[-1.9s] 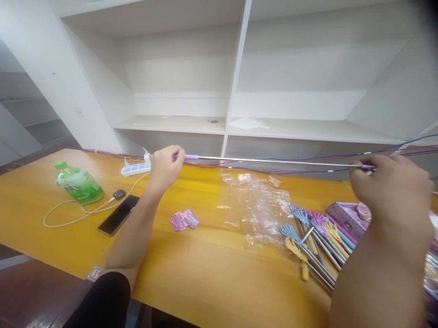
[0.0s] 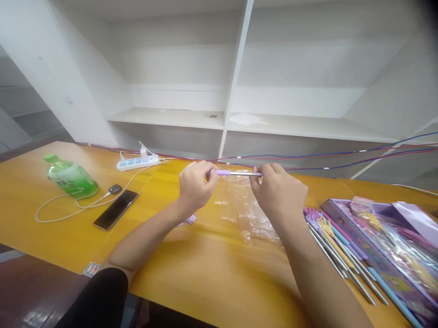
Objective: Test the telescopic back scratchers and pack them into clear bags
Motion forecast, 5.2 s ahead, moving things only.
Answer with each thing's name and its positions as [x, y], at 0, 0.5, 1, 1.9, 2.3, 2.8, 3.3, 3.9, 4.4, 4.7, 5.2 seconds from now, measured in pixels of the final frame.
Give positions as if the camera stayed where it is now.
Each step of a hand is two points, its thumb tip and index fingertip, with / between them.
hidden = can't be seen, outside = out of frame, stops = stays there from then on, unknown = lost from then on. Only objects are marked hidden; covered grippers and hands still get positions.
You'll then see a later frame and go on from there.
purple telescopic back scratcher: [235, 173] [254, 197] [227, 186] [224, 184] [224, 178] [226, 163] [229, 153] [240, 153] [260, 158] [257, 160] [252, 160]
left hand: [210, 173]/[213, 179] [238, 205]/[235, 206] [223, 188]/[218, 192] [224, 188]/[216, 190] [221, 179]/[211, 181] [205, 161]/[200, 166] [175, 146]/[173, 150] [157, 141]/[154, 143] [157, 139]/[150, 142] [144, 136]/[139, 144] [148, 138]/[143, 143]
right hand: [257, 168]/[260, 175] [271, 190]/[272, 188] [238, 188]/[242, 194] [229, 181]/[232, 185] [233, 175]/[238, 181] [259, 161]/[266, 174] [319, 154]/[327, 171] [385, 158]/[394, 180] [381, 167]/[398, 176] [375, 173]/[392, 177] [376, 170]/[389, 177]

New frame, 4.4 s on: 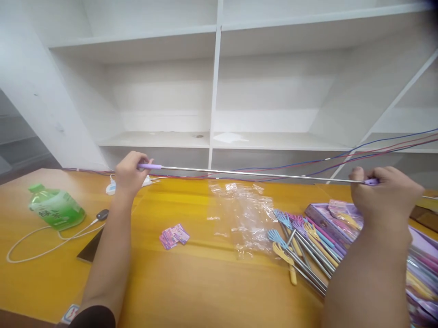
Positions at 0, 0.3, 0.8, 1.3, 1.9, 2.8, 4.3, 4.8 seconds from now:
purple telescopic back scratcher: [246, 173] [244, 174] [240, 175] [245, 174] [236, 172] [230, 188] [230, 210] [230, 208]
left hand: [152, 161]/[147, 164] [140, 159]/[136, 166] [144, 160]/[140, 165] [170, 169]/[165, 169] [168, 170]/[165, 169] [195, 189]/[200, 190] [229, 234]/[239, 226] [234, 236]/[239, 229]

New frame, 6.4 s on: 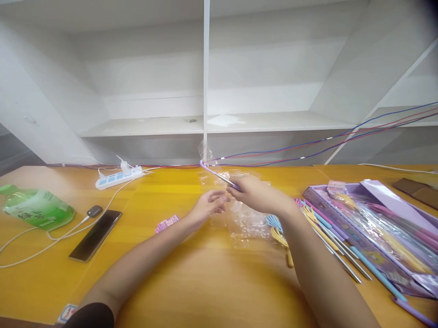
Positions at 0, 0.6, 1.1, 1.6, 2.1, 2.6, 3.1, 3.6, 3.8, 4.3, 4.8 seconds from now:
purple telescopic back scratcher: [228, 181] [226, 182] [222, 191] [218, 190] [224, 186] [232, 175] [234, 185] [235, 176] [242, 180] [238, 176] [245, 171]
clear plastic bag: [214, 178] [203, 176] [215, 184] [211, 187] [219, 197] [232, 194] [232, 182] [186, 164] [159, 156] [150, 160] [157, 166]
left hand: [227, 198]/[224, 196] [212, 181]/[208, 180] [215, 183]/[216, 179] [223, 196]/[223, 195] [222, 207]/[230, 214] [234, 235]/[246, 238] [228, 221]/[234, 205] [210, 179]/[214, 184] [193, 168]/[201, 171] [190, 166]/[193, 164] [193, 169]/[194, 165]
right hand: [229, 188]/[236, 196] [232, 193]/[232, 195] [218, 195]/[212, 193] [219, 193]/[206, 182] [228, 194]/[218, 178] [244, 172]/[232, 169] [244, 175]/[232, 180] [238, 178]/[243, 186] [247, 180]/[246, 185] [238, 178]/[244, 180] [246, 175]/[251, 176]

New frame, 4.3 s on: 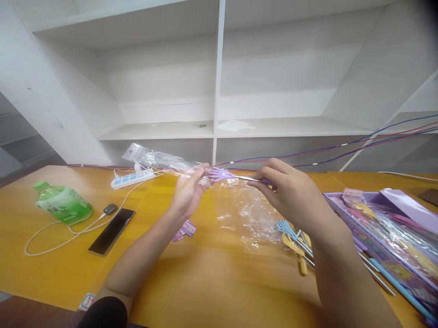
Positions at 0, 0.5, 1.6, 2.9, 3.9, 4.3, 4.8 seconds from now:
purple telescopic back scratcher: [251, 179] [258, 175] [263, 179] [257, 176] [241, 175] [234, 177] [230, 179]
clear plastic bag: [168, 161] [174, 167] [183, 173] [167, 167] [172, 157] [170, 153] [170, 151]
left hand: [205, 168]/[206, 166] [207, 171]/[208, 167] [220, 181]/[219, 177] [218, 179]/[214, 175] [210, 173]/[205, 161] [214, 176]/[209, 168] [210, 170]/[212, 172]
right hand: [251, 181]/[257, 183] [259, 178]/[264, 179] [266, 179]/[271, 182] [262, 177]/[266, 179] [241, 179]/[245, 179] [237, 180]/[239, 181] [234, 183]/[238, 185]

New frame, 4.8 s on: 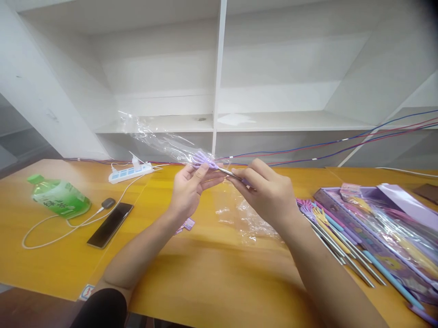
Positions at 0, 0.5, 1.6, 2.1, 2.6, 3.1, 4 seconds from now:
purple telescopic back scratcher: [229, 173] [224, 166] [192, 165] [190, 166] [192, 163] [189, 163] [197, 160]
clear plastic bag: [168, 143] [160, 143] [168, 154] [184, 163] [183, 156] [177, 153] [192, 151]
left hand: [209, 163]/[211, 165] [205, 160]/[199, 157] [217, 171]/[215, 166] [233, 185]/[233, 180] [235, 198]/[236, 198] [222, 176]/[230, 191] [224, 178]/[220, 169]
right hand: [233, 176]/[238, 178] [248, 178]/[248, 180] [241, 186]/[238, 184] [237, 183]/[236, 185] [233, 191]/[230, 192] [227, 192]/[229, 192] [232, 191]/[225, 194]

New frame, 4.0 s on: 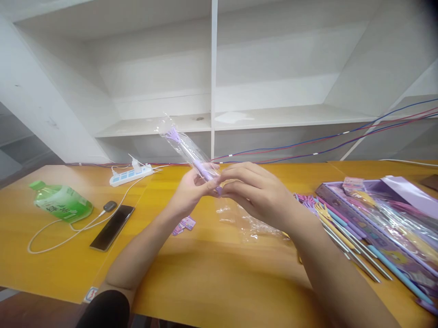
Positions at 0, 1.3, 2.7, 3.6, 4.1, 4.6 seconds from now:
purple telescopic back scratcher: [194, 160] [189, 162] [198, 159] [212, 165] [230, 167] [202, 196]
clear plastic bag: [188, 152] [178, 153] [188, 146] [205, 152] [231, 154] [203, 188]
left hand: [221, 178]/[218, 168] [230, 193]/[229, 184] [229, 196]/[231, 195] [227, 206]/[225, 209] [226, 213]/[218, 219] [204, 160]/[209, 163]
right hand: [229, 190]/[222, 193] [228, 185]/[228, 185] [225, 184]/[231, 200] [220, 184]/[224, 189] [216, 185]/[223, 187] [192, 219]/[200, 220]

